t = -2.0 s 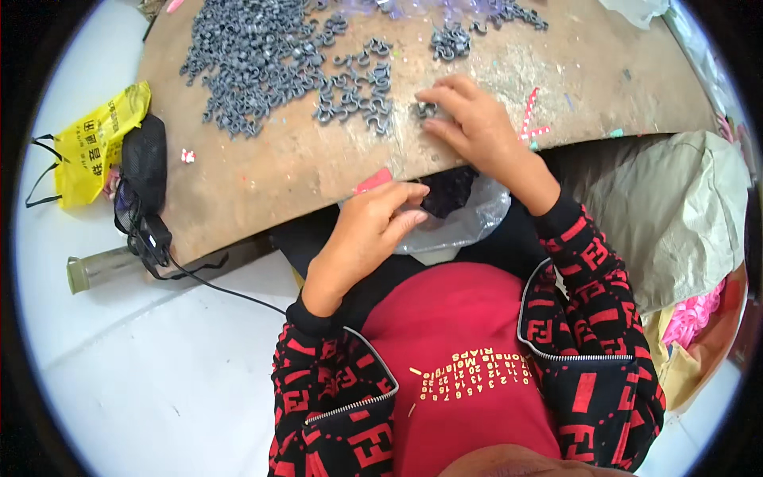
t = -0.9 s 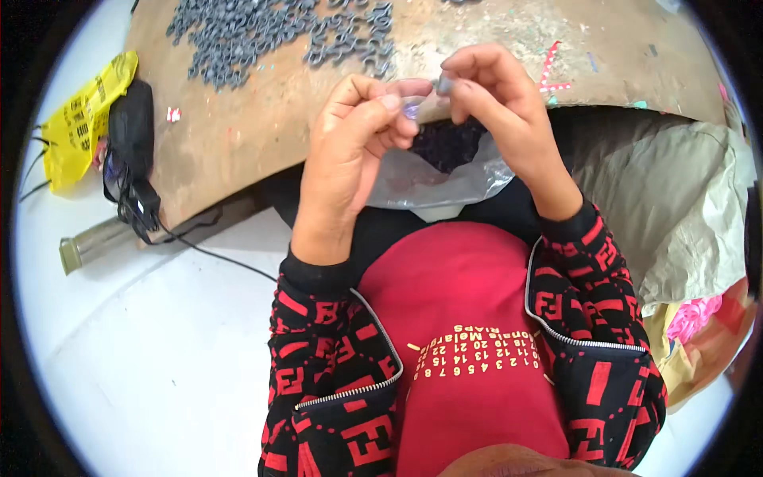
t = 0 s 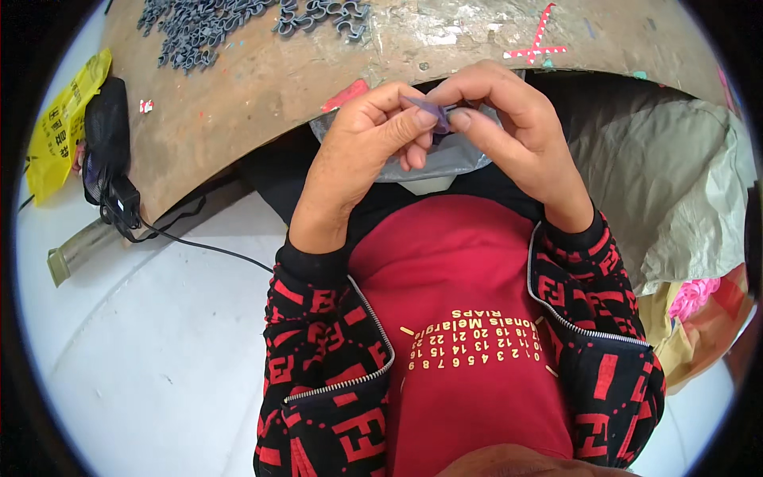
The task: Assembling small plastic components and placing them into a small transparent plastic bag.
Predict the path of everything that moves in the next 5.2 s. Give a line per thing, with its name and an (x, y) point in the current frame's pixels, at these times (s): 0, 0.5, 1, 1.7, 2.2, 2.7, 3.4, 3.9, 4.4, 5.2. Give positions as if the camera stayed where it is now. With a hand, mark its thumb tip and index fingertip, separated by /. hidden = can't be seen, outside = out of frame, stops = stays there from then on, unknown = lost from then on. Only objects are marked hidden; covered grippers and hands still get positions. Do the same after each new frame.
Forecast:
gray plastic clip: (448, 114) (466, 93) (464, 104) (458, 102) (456, 104) (443, 123) (447, 116) (448, 105) (447, 126) (445, 114)
translucent purple suction cup: (427, 112) (445, 116) (435, 115) (435, 113) (435, 116) (423, 130) (432, 135) (425, 119) (433, 137) (429, 138)
left hand: (427, 108)/(432, 112) (441, 124)/(444, 112) (433, 117)/(434, 98) (434, 117)/(436, 109) (435, 119)/(429, 113) (418, 127)/(424, 140) (423, 136)/(428, 137) (424, 116)/(432, 124) (427, 145)/(429, 149) (418, 130)/(416, 115)
right hand: (464, 114)/(443, 93) (477, 105)/(466, 74) (470, 122)/(468, 89) (474, 114)/(465, 93) (468, 112)/(460, 91) (460, 137)/(441, 109) (453, 135)/(441, 108) (453, 134)/(433, 108) (456, 144)/(441, 114) (457, 135)/(439, 107)

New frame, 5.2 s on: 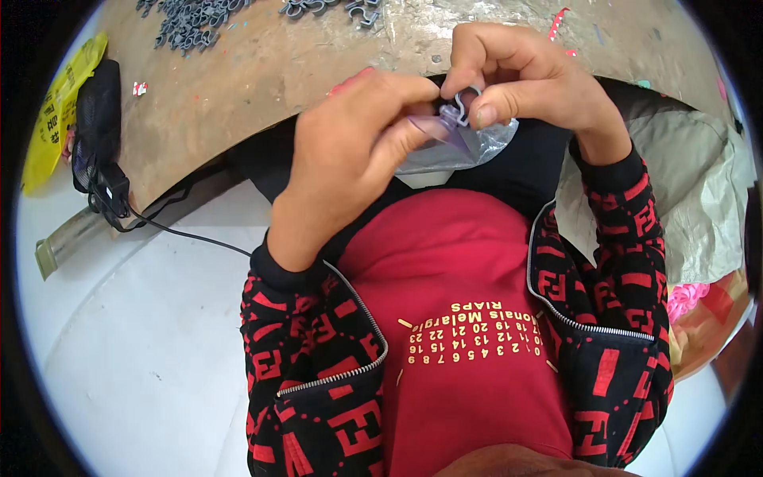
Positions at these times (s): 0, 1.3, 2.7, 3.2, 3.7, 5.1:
gray plastic clip: (463, 104) (428, 121) hidden hidden hidden hidden
translucent purple suction cup: (445, 128) (418, 134) hidden hidden hidden hidden
gray plastic clip: (365, 17) (365, 17) (365, 17) (397, 25) (466, 56) (461, 73)
translucent purple suction cup: hidden hidden (385, 91) (360, 94) (423, 86) (443, 100)
left hand: (434, 118)/(432, 103) (410, 137)/(415, 117) (374, 95)/(364, 74) (358, 94)/(373, 65) (419, 87)/(439, 64) (440, 98)/(445, 86)
right hand: (474, 126)/(455, 96) (459, 108)/(442, 84) (422, 61)/(419, 52) (409, 19)/(398, 11) (473, 70)/(462, 41) (472, 90)/(461, 59)

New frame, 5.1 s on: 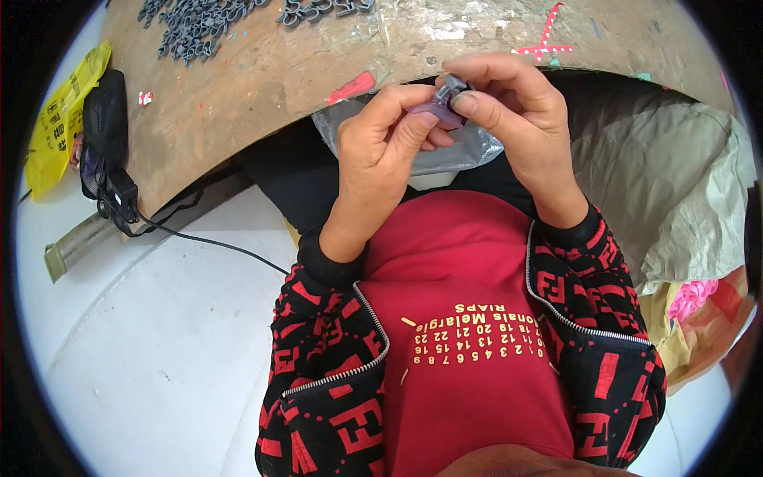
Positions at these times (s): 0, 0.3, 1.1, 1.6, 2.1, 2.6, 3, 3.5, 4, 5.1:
gray plastic clip: (451, 88) (453, 93) (451, 82) (454, 82) (439, 107) (435, 129) (442, 123) (446, 143) (449, 144) (422, 131)
translucent purple suction cup: (436, 112) (428, 106) (429, 101) (430, 103) (426, 116) (419, 129) (424, 130) (432, 145) (432, 148) (415, 141)
left hand: (433, 111)/(439, 98) (428, 107)/(438, 101) (424, 100)/(437, 98) (427, 106)/(438, 98) (421, 116)/(429, 120) (421, 126)/(426, 141) (426, 130)/(436, 144) (425, 143)/(427, 147) (427, 147)/(427, 150) (408, 144)/(409, 135)
right hand: (464, 103)/(453, 71) (466, 106)/(458, 75) (461, 99)/(457, 71) (464, 100)/(459, 70) (457, 110)/(445, 93) (458, 138)/(440, 107) (455, 133)/(447, 119) (461, 153)/(468, 135) (458, 161)/(456, 138) outside

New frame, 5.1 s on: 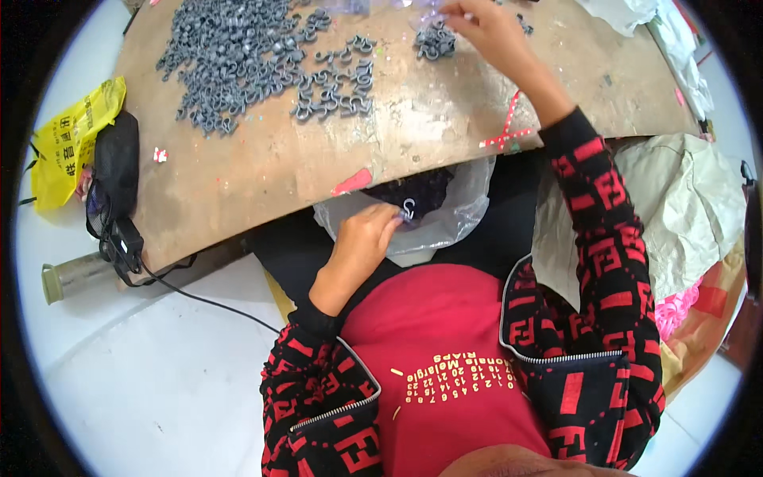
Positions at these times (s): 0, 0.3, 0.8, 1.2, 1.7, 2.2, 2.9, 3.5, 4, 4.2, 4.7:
gray plastic clip: (409, 207) (413, 182) (422, 194) (425, 202) (409, 208) hidden hidden hidden hidden hidden hidden
gray plastic clip: hidden hidden hidden hidden hidden hidden hidden (405, 72) (364, 91) (398, 95) (425, 101)
translucent purple suction cup: hidden hidden hidden hidden hidden hidden hidden (399, 195) (371, 190) (377, 187) (389, 181)
gray plastic clip: hidden hidden hidden hidden hidden hidden hidden hidden (362, 97) (386, 93) (417, 132)
left hand: (397, 220)/(397, 212) (381, 211)/(382, 195) (405, 214)/(406, 198) (414, 219)/(413, 206) (394, 229)/(397, 206) (404, 230)/(410, 204) (371, 165)/(373, 142) (406, 212)/(402, 205) (357, 195)/(369, 197) (371, 192)/(373, 191) (392, 182)/(388, 165)
right hand: (448, 19)/(445, 13) (416, 70)/(411, 58) (433, 213)/(416, 187) (431, 218)/(421, 193) (426, 151)/(424, 134) (436, 1)/outside (414, 53)/(411, 46) (417, 167)/(418, 159) (381, 95)/(365, 80) (417, 97)/(406, 87) (444, 112)/(440, 103)

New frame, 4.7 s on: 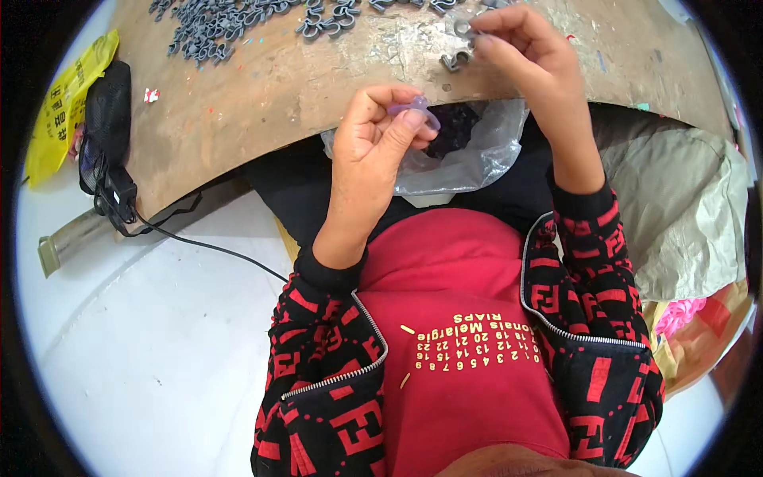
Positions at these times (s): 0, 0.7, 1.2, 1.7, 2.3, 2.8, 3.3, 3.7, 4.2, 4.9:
gray plastic clip: (465, 29) (472, 121) (469, 131) (478, 117) (465, 128) (461, 131) (459, 139) (453, 144) (444, 152) (448, 155)
translucent purple suction cup: (415, 113) (438, 131) (439, 140) (437, 136) (437, 136) (441, 140) (440, 146) (431, 164) stops
left hand: (418, 116)/(414, 96) (431, 133)/(435, 113) (437, 142)/(449, 133) (432, 134)/(448, 130) (441, 139)/(442, 128) (437, 141)/(444, 136) (430, 147)/(433, 142) (433, 158)/(439, 172) (422, 169)/(425, 159) (427, 161)/(427, 164)
right hand: (486, 45)/(481, 35) (474, 132)/(463, 99) (477, 133)/(467, 115) (486, 123)/(474, 108) (474, 129)/(463, 111) (468, 131)/(462, 110) (459, 142)/(456, 119) (459, 163)/(445, 148) (451, 170)/(440, 146) (454, 170)/(447, 148)

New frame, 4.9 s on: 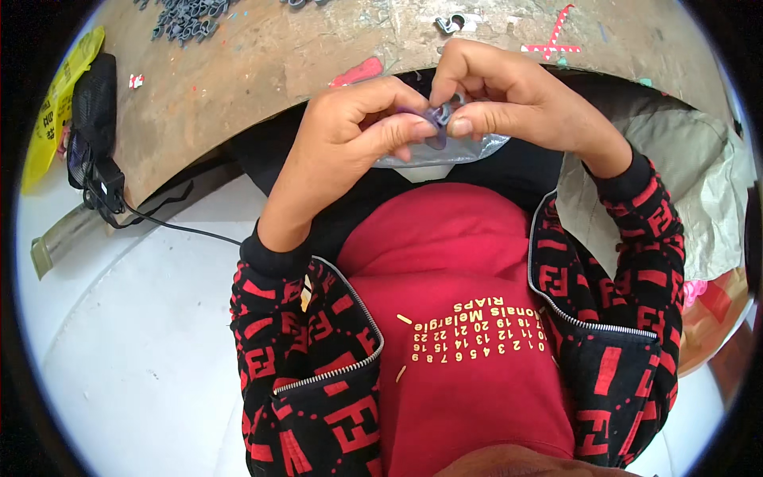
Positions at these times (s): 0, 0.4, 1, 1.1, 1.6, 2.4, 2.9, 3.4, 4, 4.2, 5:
gray plastic clip: (448, 110) (445, 110) (456, 132) (455, 131) (421, 111) hidden hidden hidden hidden hidden hidden
translucent purple suction cup: (429, 124) (425, 128) (442, 154) (440, 151) (417, 127) hidden hidden hidden hidden hidden hidden
gray plastic clip: (449, 24) (449, 24) (449, 24) (449, 24) (447, 26) (467, 11) (463, 83) (467, 86) (473, 75) (476, 70) (472, 81)
translucent purple suction cup: hidden hidden hidden hidden hidden outside (425, 59) (439, 79) (439, 91) (450, 87) (451, 92)
left hand: (424, 123)/(425, 127) (425, 138)/(419, 116) (441, 159)/(447, 144) (446, 159)/(448, 144) (410, 132)/(410, 112) outside (425, 59)/(425, 46) (443, 84)/(445, 64) (433, 85)/(432, 76) (440, 85)/(442, 78) (453, 90)/(465, 90)
right hand: (455, 131)/(446, 108) (452, 128)/(441, 99) (463, 144)/(455, 115) (463, 144)/(455, 117) (470, 44)/(458, 18) (478, 20)/outside (490, 79)/(464, 62) (486, 83)/(462, 68) (485, 85)/(471, 65) (496, 73)/(482, 55) (488, 89)/(476, 59)

